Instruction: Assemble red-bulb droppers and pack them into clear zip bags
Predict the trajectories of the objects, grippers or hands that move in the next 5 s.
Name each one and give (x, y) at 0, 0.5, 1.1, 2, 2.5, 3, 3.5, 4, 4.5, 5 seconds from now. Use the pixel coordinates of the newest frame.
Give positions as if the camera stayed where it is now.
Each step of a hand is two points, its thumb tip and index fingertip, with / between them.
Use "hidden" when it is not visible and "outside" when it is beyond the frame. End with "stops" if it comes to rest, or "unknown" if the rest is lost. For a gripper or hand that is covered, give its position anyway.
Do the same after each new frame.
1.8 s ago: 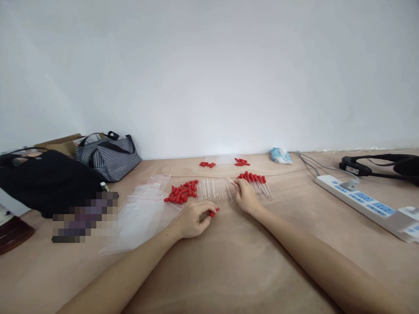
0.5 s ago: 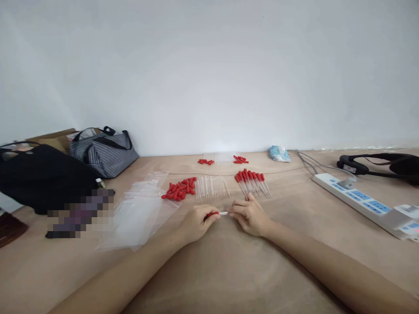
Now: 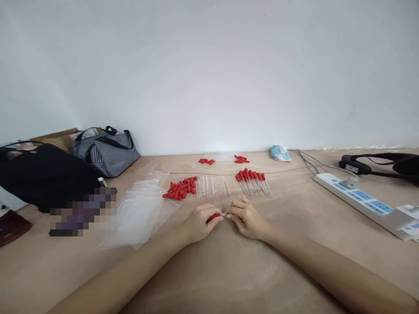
red rubber bulb: (215, 216) (215, 212) (234, 176) stops
clear glass dropper tube: (225, 215) (226, 213) hidden hidden (239, 188) stops
clear glass dropper tube: hidden hidden hidden (228, 188) (231, 206) (231, 208) (224, 207) (224, 213) stops
left hand: (221, 217)/(220, 224) (217, 217)/(219, 206) (215, 213)/(211, 215) (195, 190)/(190, 194) (205, 209)/(202, 211) (215, 211)/(214, 213) (213, 209)/(219, 207) (216, 215)/(217, 218) stops
right hand: (228, 215)/(225, 219) (231, 214)/(229, 216) (237, 182)/(237, 182) (231, 191)/(233, 193) (238, 208)/(242, 211) (234, 207)/(237, 207) (229, 207)/(230, 210) (227, 212)/(229, 216) (225, 213)/(228, 222) (224, 213)/(223, 218)

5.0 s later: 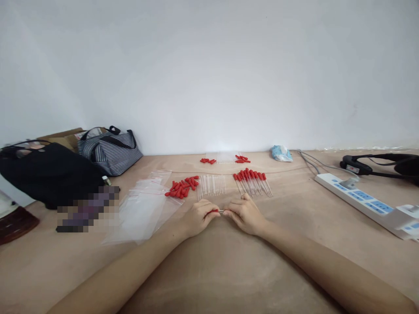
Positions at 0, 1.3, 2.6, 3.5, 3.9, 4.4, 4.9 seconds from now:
red rubber bulb: (214, 211) (234, 176) hidden hidden hidden hidden hidden
red rubber bulb: hidden hidden (203, 213) (211, 215) (211, 216) (212, 212) (247, 172)
clear glass dropper tube: hidden hidden (225, 203) (224, 214) (223, 214) (223, 214) hidden
left hand: (218, 213)/(219, 217) (197, 184)/(194, 185) (215, 213)/(216, 215) (216, 215)/(218, 218) (217, 216)/(218, 221) (214, 213)/(217, 206) (212, 214)/(213, 210)
right hand: (224, 212)/(224, 216) (229, 181)/(233, 186) (237, 207)/(228, 205) (232, 214)/(227, 216) (229, 215)/(224, 218) (231, 214)/(228, 216) (245, 179)/(245, 178)

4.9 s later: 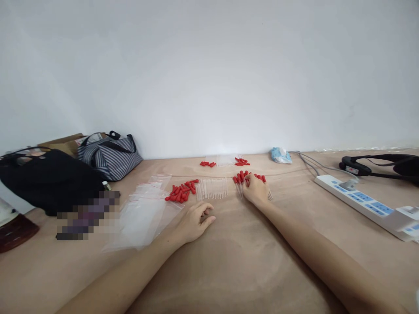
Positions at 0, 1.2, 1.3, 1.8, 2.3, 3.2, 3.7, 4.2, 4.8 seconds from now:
red rubber bulb: hidden hidden hidden (210, 215) (208, 213) (211, 215) (212, 219) (213, 216) (267, 178)
clear glass dropper tube: hidden (224, 185) (226, 181) (233, 201) (228, 207) (222, 216) (223, 217) (222, 217) hidden
red rubber bulb: hidden hidden hidden (205, 204) (215, 206) stops
left hand: (213, 218)/(214, 213) (191, 179)/(185, 184) (190, 179)/(185, 185) (207, 215)/(206, 217) (212, 216)/(212, 217) (215, 216)/(217, 220) (217, 221)/(217, 224) (217, 218)/(218, 220) (212, 214)/(215, 206)
right hand: (245, 182)/(245, 181) (225, 182)/(228, 187) (227, 181)/(230, 186) (240, 205)/(234, 202) (236, 211)/(232, 211) (229, 217)/(224, 218) (228, 218)/(226, 222) (226, 219)/(225, 221) (264, 182)/(265, 181)

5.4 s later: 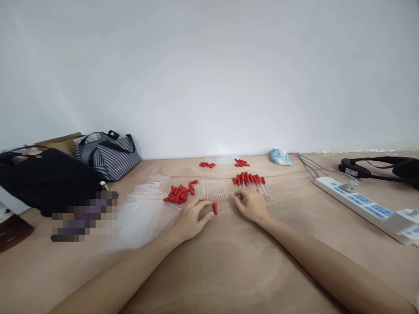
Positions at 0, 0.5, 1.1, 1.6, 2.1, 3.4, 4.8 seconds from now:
red rubber bulb: (215, 208) (218, 208) (223, 209) (229, 210) (227, 211) (230, 210) (233, 188)
clear glass dropper tube: hidden hidden hidden (214, 211) (217, 212) (219, 210) (220, 199)
left hand: (210, 211)/(211, 204) (202, 182)/(199, 184) (204, 181)/(201, 182) (209, 213)/(212, 215) (211, 216)/(218, 213) (213, 214)/(217, 210) (214, 210)/(215, 205)
right hand: (235, 196)/(237, 197) (211, 205)/(215, 205) (221, 203)/(219, 200) (228, 215)/(226, 211) (226, 213)/(225, 214) (226, 215)/(225, 212) (224, 192)/(224, 198)

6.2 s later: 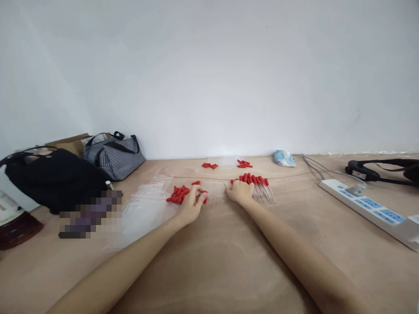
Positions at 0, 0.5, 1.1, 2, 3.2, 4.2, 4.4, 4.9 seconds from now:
red rubber bulb: (204, 197) (209, 210) (208, 205) (211, 212) (224, 188) (232, 182) hidden hidden
clear glass dropper tube: (227, 187) (226, 208) (228, 204) (223, 212) (235, 195) hidden hidden hidden
red rubber bulb: (196, 183) (196, 183) (196, 183) (196, 183) (196, 183) (196, 183) (198, 183) (198, 174)
left hand: (205, 193)/(205, 192) (210, 213)/(210, 211) (207, 209)/(214, 203) (215, 212)/(216, 215) (212, 210)/(210, 196) (208, 201)/(209, 202) (199, 182)/(200, 181) (199, 178)/(203, 174)
right hand: (230, 188)/(233, 191) (234, 210)/(234, 212) (235, 207)/(233, 210) (230, 214)/(229, 217) (238, 199)/(237, 200) (232, 188)/(234, 188) stops

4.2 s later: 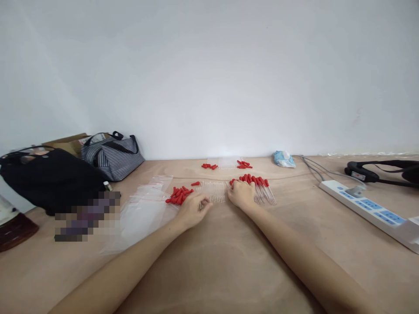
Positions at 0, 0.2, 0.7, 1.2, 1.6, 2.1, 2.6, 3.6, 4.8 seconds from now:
red rubber bulb: (196, 184) (198, 183) (198, 175) (208, 215) (209, 211) (212, 211) (212, 220) (212, 221) (228, 182)
clear glass dropper tube: hidden hidden (226, 185) (225, 209) (225, 210) (225, 211) (226, 219) (223, 220) hidden
left hand: (208, 202)/(209, 203) (199, 182)/(200, 182) (199, 178)/(203, 175) (204, 220)/(208, 213) (211, 212)/(213, 215) (215, 214)/(217, 215) (218, 220)/(220, 223) (218, 222)/(220, 227) (209, 214)/(210, 217)
right hand: (232, 188)/(234, 189) (231, 188)/(233, 190) (231, 190)/(233, 191) (234, 213)/(227, 210) (233, 213)/(227, 212) (232, 216)/(226, 214) (233, 219)/(229, 223) (226, 219)/(224, 225) (229, 190)/(229, 191)

